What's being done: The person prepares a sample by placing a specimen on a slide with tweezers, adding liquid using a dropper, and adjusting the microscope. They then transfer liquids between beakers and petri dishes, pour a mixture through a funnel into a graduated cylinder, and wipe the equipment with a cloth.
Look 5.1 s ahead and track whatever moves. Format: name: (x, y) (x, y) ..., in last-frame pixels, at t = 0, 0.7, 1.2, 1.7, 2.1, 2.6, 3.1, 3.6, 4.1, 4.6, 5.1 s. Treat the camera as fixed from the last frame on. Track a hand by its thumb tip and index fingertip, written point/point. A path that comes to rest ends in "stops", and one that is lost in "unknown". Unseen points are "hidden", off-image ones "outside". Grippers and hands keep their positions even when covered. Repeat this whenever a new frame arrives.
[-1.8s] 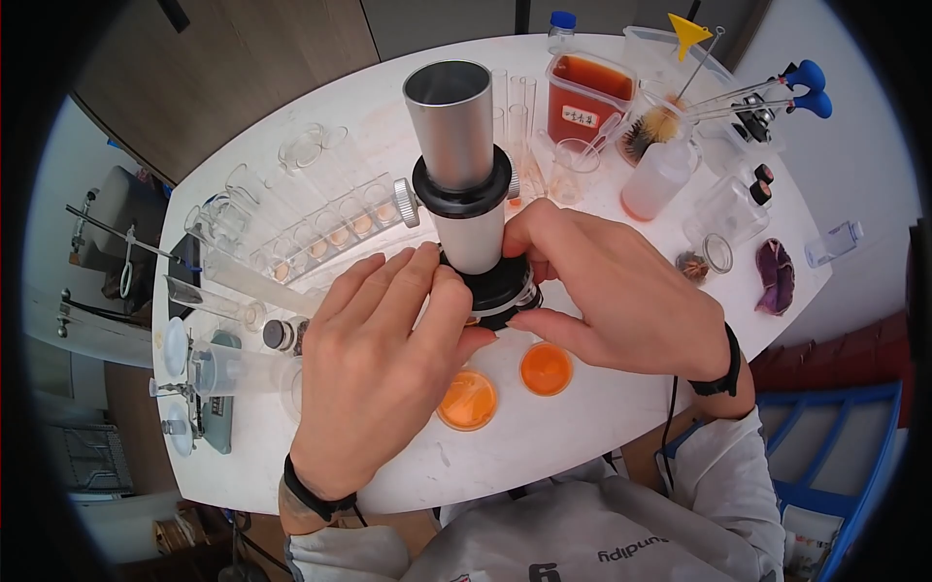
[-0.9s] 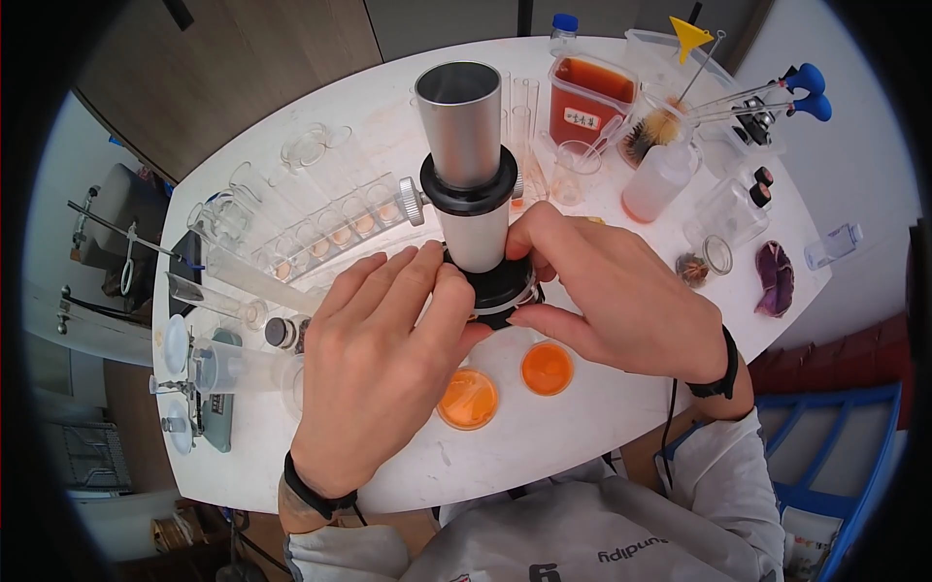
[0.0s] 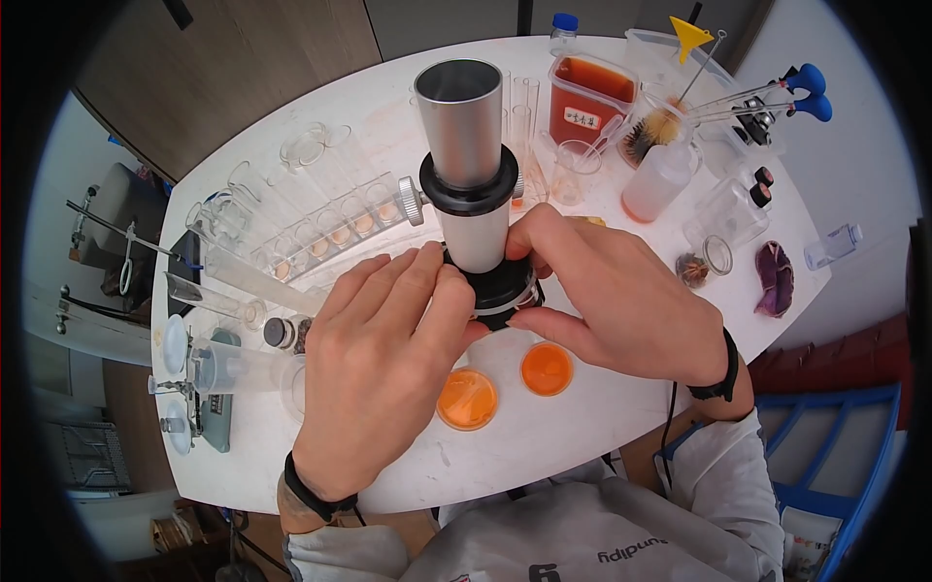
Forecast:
left hand: (470, 335)/(449, 284) (472, 335)/(446, 285) (435, 315)/(442, 283) (438, 315)/(445, 285) (434, 320)/(443, 282) (470, 345)/(447, 288) (465, 341)/(446, 288) (467, 344)/(448, 287) (465, 341)/(449, 287) (462, 336)/(449, 284) (441, 317)/(446, 287)
right hand: (520, 321)/(521, 254) (522, 320)/(523, 256) (511, 349)/(522, 258) (504, 350)/(516, 252) (506, 354)/(520, 252) (511, 347)/(520, 253) (515, 328)/(525, 253) (516, 317)/(525, 250) (515, 321)/(526, 252) (516, 326)/(525, 253) (506, 345)/(515, 246)

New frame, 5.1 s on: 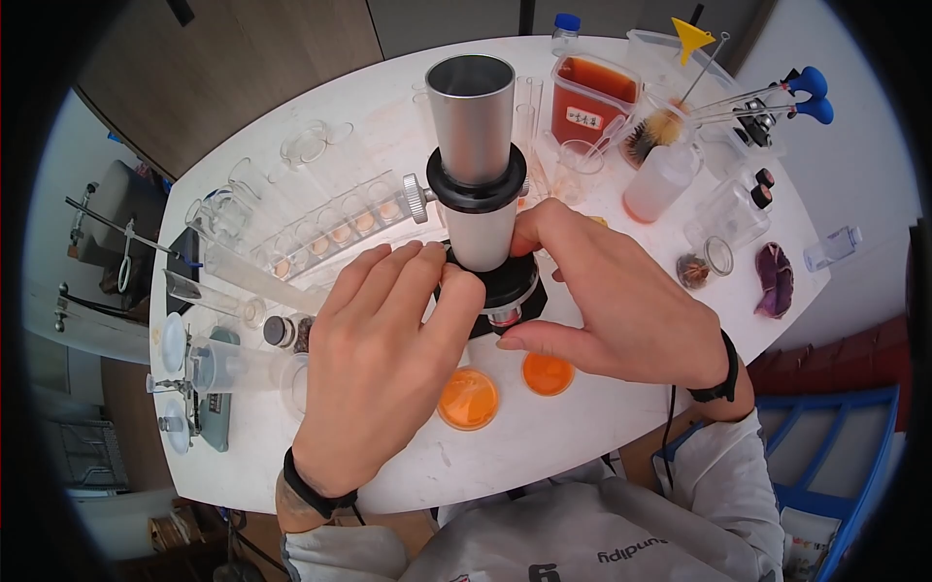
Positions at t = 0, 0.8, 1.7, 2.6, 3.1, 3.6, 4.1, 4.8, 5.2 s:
clear glass slide: hidden hidden hidden hidden hidden hidden (554, 280) (550, 356) (550, 357)
left hand: (444, 316)/(450, 286) (477, 338)/(453, 283) (466, 338)/(455, 288) (452, 344)/(452, 286) (440, 343)/(446, 289) (431, 331)/(440, 291) (428, 331)/(437, 290) (442, 339)/(443, 290) (442, 339)/(443, 290)
right hand: (510, 345)/(519, 245) (516, 335)/(520, 249) (523, 313)/(526, 251) (578, 311)/(569, 236) (564, 361)/(533, 286) (558, 290)/(574, 305) (565, 280)/(581, 300) (573, 347)/(584, 363) (570, 347)/(581, 364)

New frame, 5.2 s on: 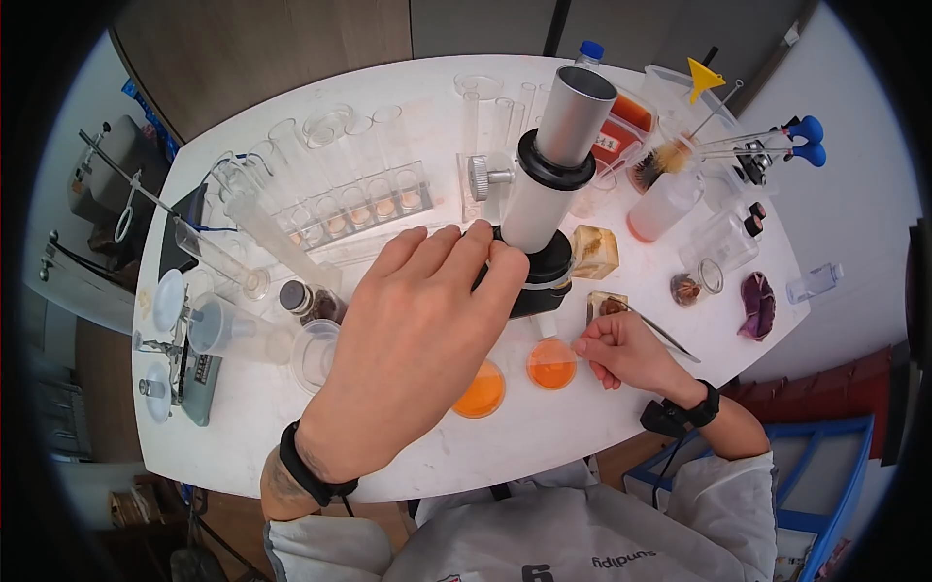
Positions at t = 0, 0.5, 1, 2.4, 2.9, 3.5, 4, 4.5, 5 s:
clear glass slide: (485, 383) (485, 383) (488, 376) (545, 294) (535, 299) (537, 299) (539, 298) hidden hidden
right hand: (575, 344)/(583, 362) (576, 352)/(585, 344) (520, 376)/(520, 358) (572, 316)/(565, 277) (572, 344)/(561, 303) (554, 324)/(566, 308) (557, 321)/(563, 298) (627, 211)/(618, 194) (604, 199)/(627, 215)

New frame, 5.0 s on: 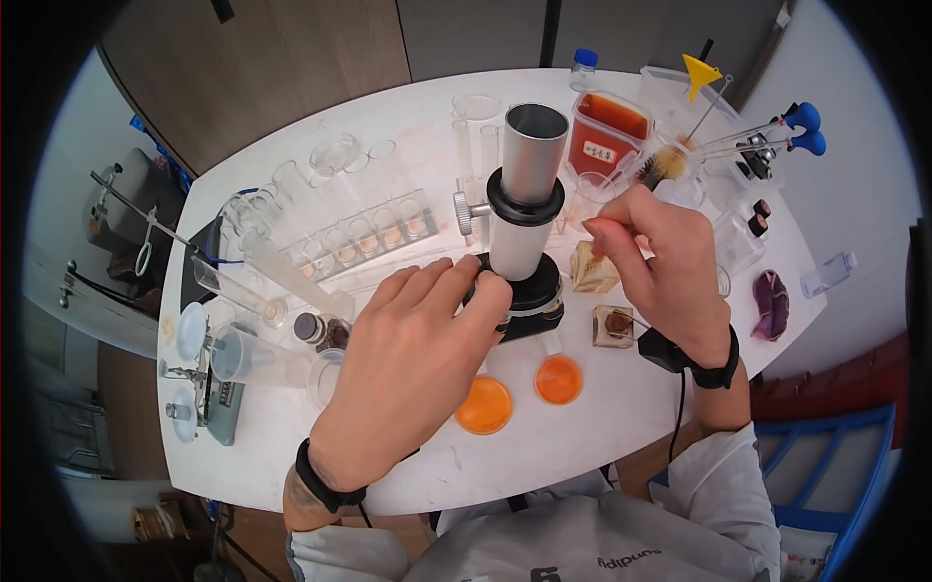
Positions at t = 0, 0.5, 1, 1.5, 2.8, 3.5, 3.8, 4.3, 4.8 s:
left hand: (484, 330)/(484, 298) (491, 335)/(486, 297) (493, 341)/(490, 298) (492, 336)/(492, 294) (507, 338)/(489, 298) unknown
right hand: (588, 221)/(612, 234) (547, 290)/(580, 259) (534, 322)/(564, 264) (531, 320)/(556, 258) (519, 334)/(551, 258) (520, 328)/(547, 257) stops

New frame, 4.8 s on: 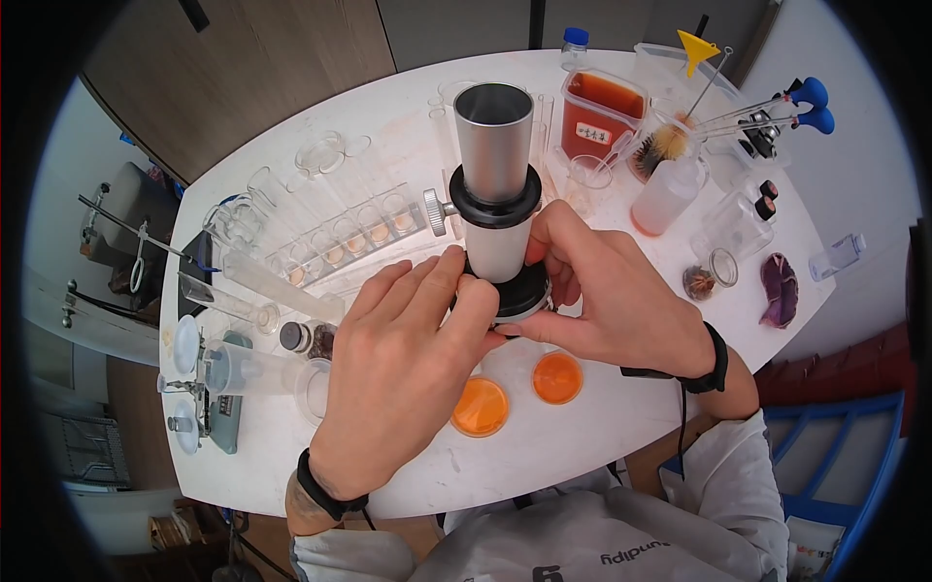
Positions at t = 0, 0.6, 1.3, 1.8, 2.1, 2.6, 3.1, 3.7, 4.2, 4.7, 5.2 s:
left hand: (494, 338)/(467, 304) (484, 333)/(466, 302) (459, 324)/(465, 296) (461, 323)/(464, 295) (456, 326)/(465, 293) (480, 350)/(468, 299) (475, 336)/(467, 294) (486, 337)/(469, 301) (490, 336)/(469, 301) (470, 327)/(466, 297) (460, 322)/(466, 295)
right hand: (506, 327)/(535, 257) (504, 336)/(530, 255) (510, 350)/(522, 254) (503, 349)/(532, 254) (505, 342)/(533, 256) (508, 333)/(533, 255) (506, 331)/(532, 256) (506, 330)/(531, 255) (505, 329)/(530, 256) (503, 334)/(533, 258) (509, 337)/(539, 250)

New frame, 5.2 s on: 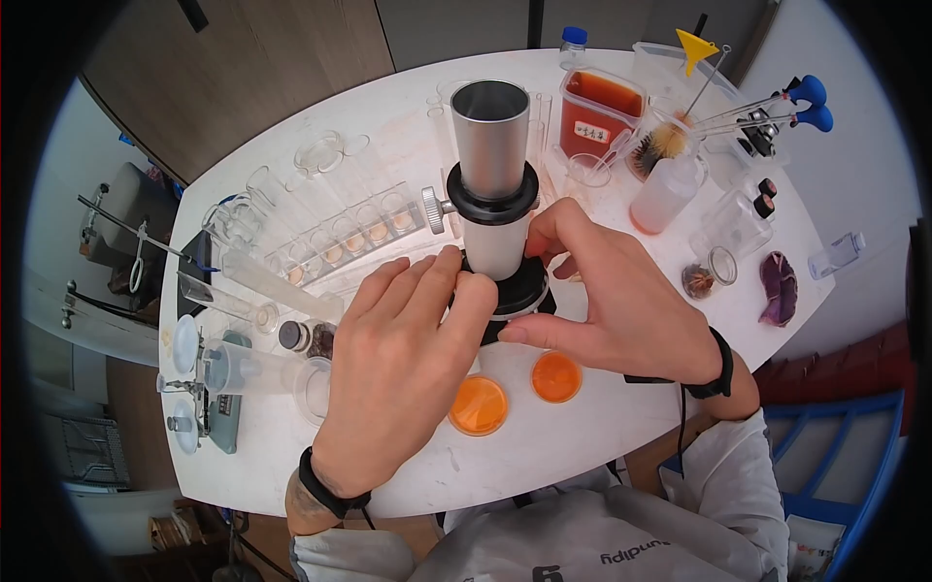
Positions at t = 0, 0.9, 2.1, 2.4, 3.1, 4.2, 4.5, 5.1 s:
black microscope revolving nosepiece: (514, 290) (514, 291) (514, 290) (514, 291) (503, 294) (528, 277) stops
left hand: (458, 320)/(465, 293) (494, 345)/(468, 298) (489, 337)/(469, 298) (484, 338)/(470, 296) (437, 344)/(456, 286) (417, 344)/(453, 288) stops
right hand: (508, 335)/(537, 248) (501, 338)/(531, 252) (505, 324)/(530, 255) (505, 323)/(532, 255) (535, 313)/(545, 247) (552, 283)/(565, 304) (540, 322)/(536, 268) (565, 311)/(570, 317)

